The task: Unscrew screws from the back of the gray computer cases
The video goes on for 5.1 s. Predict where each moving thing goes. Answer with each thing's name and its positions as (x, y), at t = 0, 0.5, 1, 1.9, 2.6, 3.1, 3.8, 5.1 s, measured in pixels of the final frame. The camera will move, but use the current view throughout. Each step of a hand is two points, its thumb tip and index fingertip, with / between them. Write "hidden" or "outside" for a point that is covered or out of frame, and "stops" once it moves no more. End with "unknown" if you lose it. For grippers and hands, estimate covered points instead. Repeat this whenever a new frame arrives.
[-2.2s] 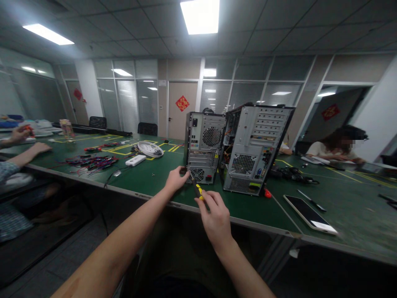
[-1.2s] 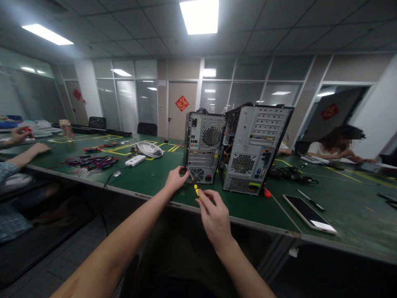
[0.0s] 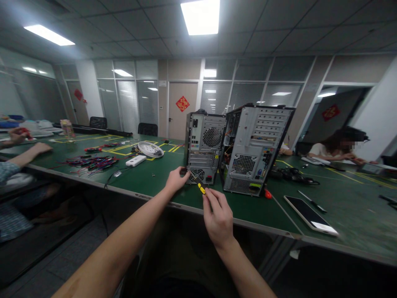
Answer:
right hand: (207, 198)/(203, 186) (206, 198)/(203, 187) (206, 198)/(203, 187) (200, 200)/(196, 189) (204, 196)/(204, 190) stops

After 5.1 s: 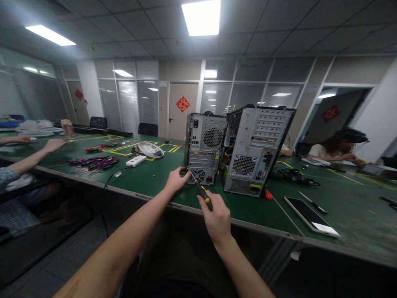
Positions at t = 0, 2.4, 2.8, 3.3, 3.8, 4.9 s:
yellow and black screwdriver: (200, 189) (217, 166) (219, 168) (223, 172) (224, 171) (204, 193)
right hand: (201, 198)/(203, 191) (213, 175)/(216, 172) (214, 177)/(216, 174) (218, 183)/(220, 179) (219, 180)/(222, 178) (208, 200)/(205, 192)

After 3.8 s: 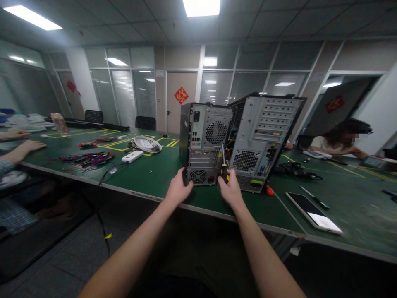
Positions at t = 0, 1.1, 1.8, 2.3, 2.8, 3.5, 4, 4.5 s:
yellow and black screwdriver: (224, 166) (203, 190) (203, 190) (201, 190) (196, 186) (197, 189) (195, 187) (195, 186)
right hand: (219, 176)/(223, 174) (207, 197)/(204, 189) (205, 197)/(203, 189) (203, 196)/(201, 188) (197, 197)/(195, 190) (198, 196)/(195, 192) (196, 196)/(193, 191) (194, 191)/(194, 190)

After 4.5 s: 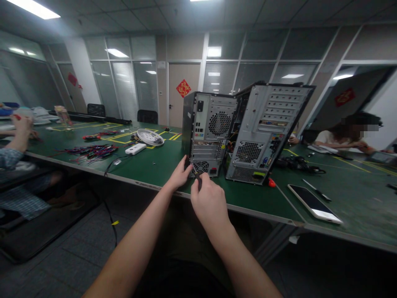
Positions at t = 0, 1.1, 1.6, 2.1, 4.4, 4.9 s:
right hand: (198, 181)/(197, 180) (204, 185)/(203, 181) (206, 185)/(205, 179) (206, 186)/(205, 181) (202, 182)/(203, 180) (203, 187)/(200, 181)

